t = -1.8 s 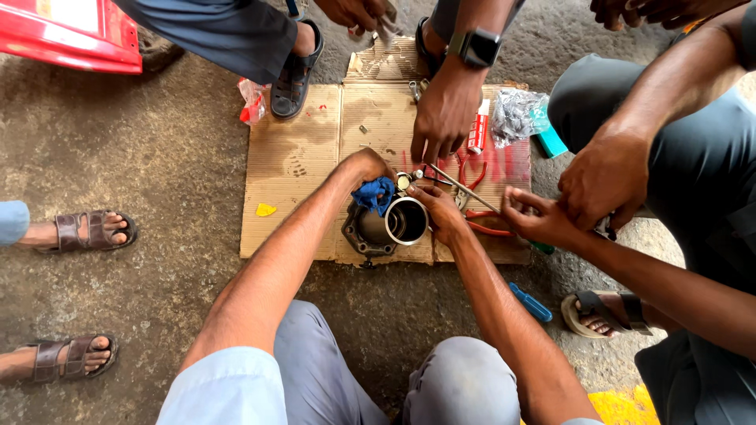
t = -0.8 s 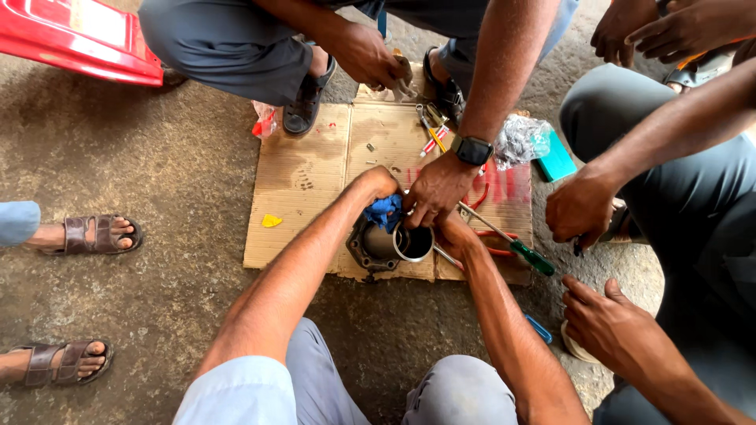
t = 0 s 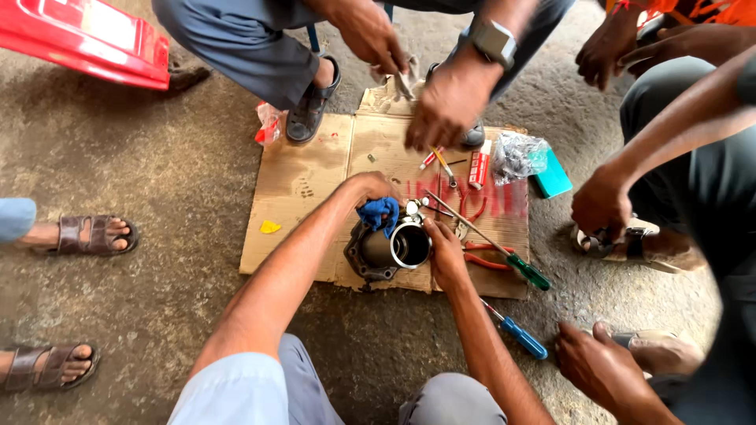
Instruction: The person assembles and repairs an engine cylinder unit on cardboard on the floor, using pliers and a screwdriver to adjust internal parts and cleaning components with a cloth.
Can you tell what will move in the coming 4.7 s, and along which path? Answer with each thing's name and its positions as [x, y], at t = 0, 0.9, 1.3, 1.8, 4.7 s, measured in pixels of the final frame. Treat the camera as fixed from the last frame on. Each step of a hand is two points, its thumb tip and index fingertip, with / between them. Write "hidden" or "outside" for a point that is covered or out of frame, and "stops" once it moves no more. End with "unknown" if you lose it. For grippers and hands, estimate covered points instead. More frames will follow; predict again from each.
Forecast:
blue cloth: [378, 214] [369, 213] [364, 214] [348, 176] hidden
left hand: [404, 203]/[400, 206] [398, 200]/[395, 202] [394, 195]/[392, 201] [352, 142]/[360, 149] [318, 142]/[334, 148]
right hand: [427, 220]/[421, 217] [410, 206]/[418, 195] [408, 206]/[418, 196] [418, 202]/[423, 193] [421, 176]/[418, 150]

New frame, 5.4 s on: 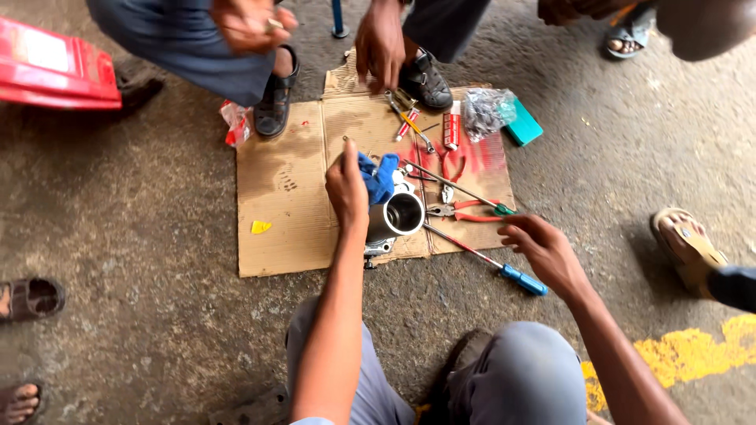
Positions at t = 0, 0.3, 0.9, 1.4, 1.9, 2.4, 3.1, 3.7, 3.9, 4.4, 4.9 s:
blue cloth: [378, 177] [414, 216] [402, 251] [456, 304] [450, 315] [462, 288] [454, 307] [440, 304] [436, 291] [413, 252] [336, 186]
blue-handled screwdriver: [487, 260] [475, 256] [484, 287] [531, 259] [524, 246] [510, 238] [469, 252] [458, 238] [449, 235] [411, 219] [347, 124]
green-handled screwdriver: [465, 192] [465, 192] [465, 192] [465, 192] [465, 192] [465, 192] [465, 192] [474, 214] [468, 218] [464, 165] outside
left hand: [349, 145]/[366, 166] [398, 189]/[394, 182] [379, 221]/[378, 214] [448, 239]/[461, 253] [447, 241]/[452, 272] [480, 247]/[484, 252] [483, 281]/[479, 283] [471, 267]/[468, 271] [462, 257]/[460, 263] [433, 219]/[425, 218] [357, 129]/[366, 147]
right hand: [512, 228]/[505, 221] [483, 250]/[486, 246] [493, 296]/[495, 290] [518, 281]/[514, 283] [508, 272]/[505, 272] [498, 256]/[489, 259] [564, 230]/[551, 237] [509, 252]/[513, 241] [497, 260]/[507, 253] [486, 244]/[491, 254] [422, 160]/[429, 170]

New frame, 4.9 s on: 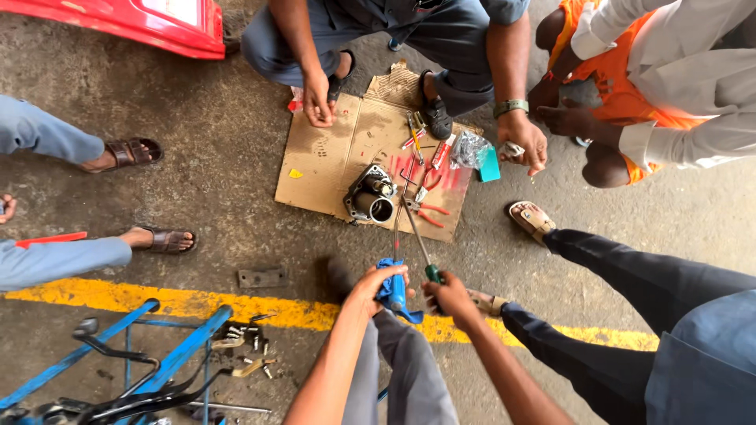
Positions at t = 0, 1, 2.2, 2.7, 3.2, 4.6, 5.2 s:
blue cloth: [390, 290] [356, 299] [331, 278] [333, 277] [353, 273] [432, 314] [431, 311]
blue-handled screwdriver: [397, 257] [368, 260] [373, 241] [376, 239] [362, 241] [403, 274] [401, 271]
left hand: [402, 269]/[403, 270] [364, 277]/[364, 261] [368, 262]/[367, 256] [369, 265]/[368, 258] [362, 258]/[354, 246] [420, 278]/[412, 283] [418, 273]/[410, 279]
right hand: [425, 284]/[427, 281] [426, 292]/[428, 291] [432, 292]/[438, 275] [436, 290]/[443, 274] [438, 286]/[444, 271] [446, 284]/[450, 267] [446, 286]/[449, 268]

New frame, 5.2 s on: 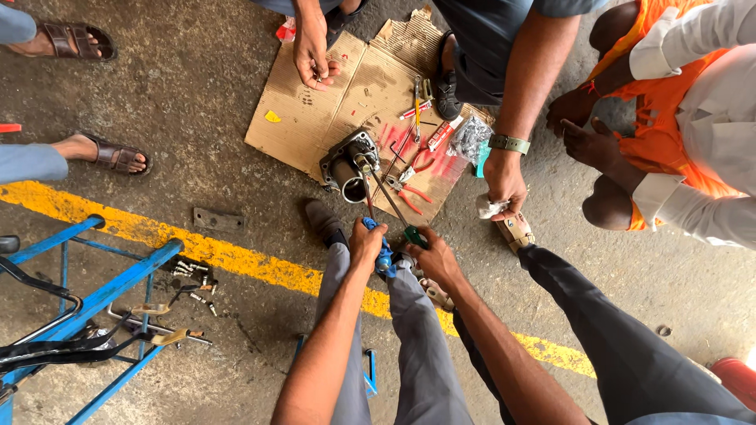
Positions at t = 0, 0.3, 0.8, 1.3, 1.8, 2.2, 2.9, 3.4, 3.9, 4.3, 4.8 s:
blue cloth: [385, 262] [385, 262] [388, 259] [387, 259] [387, 258] [385, 261] [380, 260] [380, 260] [378, 258] [346, 246] [317, 207]
blue-handled screwdriver: [370, 215] [370, 215] [372, 215] [371, 215] [371, 215] [369, 217] [360, 214] [362, 216] [360, 214] [349, 209] [334, 172]
green-handled screwdriver: [399, 214] [398, 214] [396, 214] [394, 215] [392, 217] [393, 217] [383, 213] [383, 215] [382, 212] [380, 202] [374, 188]
left hand: [386, 224]/[375, 225] [385, 224]/[375, 225] [387, 223]/[377, 226] [386, 223]/[377, 225] [386, 224]/[375, 224] [382, 226]/[372, 227] [376, 222]/[367, 220] [377, 223]/[368, 221] [376, 224]/[365, 221] [362, 228]/[354, 225] [325, 186]/[327, 177]
right hand: [409, 247]/[417, 230] [408, 248]/[416, 231] [405, 248]/[413, 230] [403, 248]/[413, 230] [403, 252]/[409, 233] [404, 250]/[411, 232] [397, 242]/[404, 228] [395, 242]/[401, 229] [393, 239]/[398, 228] [390, 229]/[395, 217] [383, 217]/[387, 210]

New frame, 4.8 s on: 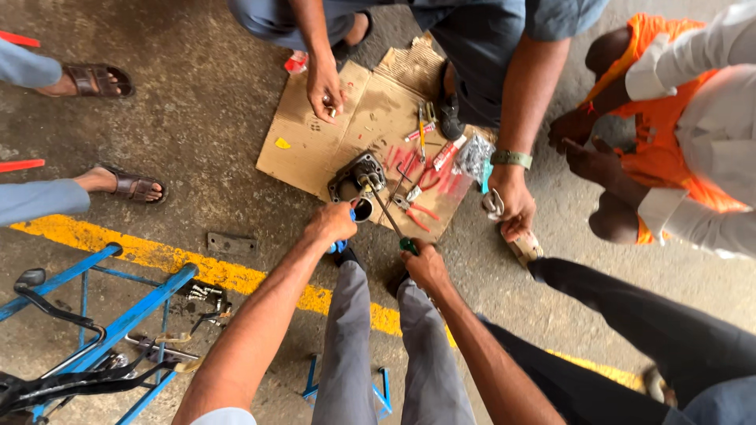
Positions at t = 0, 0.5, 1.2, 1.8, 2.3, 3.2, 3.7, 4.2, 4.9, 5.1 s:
blue cloth: [339, 244] [337, 238] [342, 238] [335, 231] [342, 231] [343, 238] [311, 212] stops
blue-handled screwdriver: [353, 210] [357, 202] [363, 203] [357, 203] [364, 199] [364, 195] [360, 190] [355, 191] [352, 189] [351, 186]
green-handled screwdriver: [393, 224] [394, 224] [396, 229] [395, 231] [394, 227] [393, 226] [389, 227] [383, 225] [380, 216] [378, 215]
left hand: [346, 224]/[347, 215] [351, 213]/[349, 204] [356, 217]/[353, 211] [357, 210]/[353, 212] [355, 216]/[351, 210] [358, 219]/[352, 211] [349, 217]/[346, 211] stops
right hand: [404, 252]/[407, 244] [405, 254]/[408, 247] [404, 261]/[404, 253] [402, 256]/[397, 254] [402, 256]/[398, 255] [399, 254]/[394, 253] [393, 252]/[390, 247] [387, 250]/[391, 244] [388, 248]/[391, 235] [385, 246]/[387, 236]

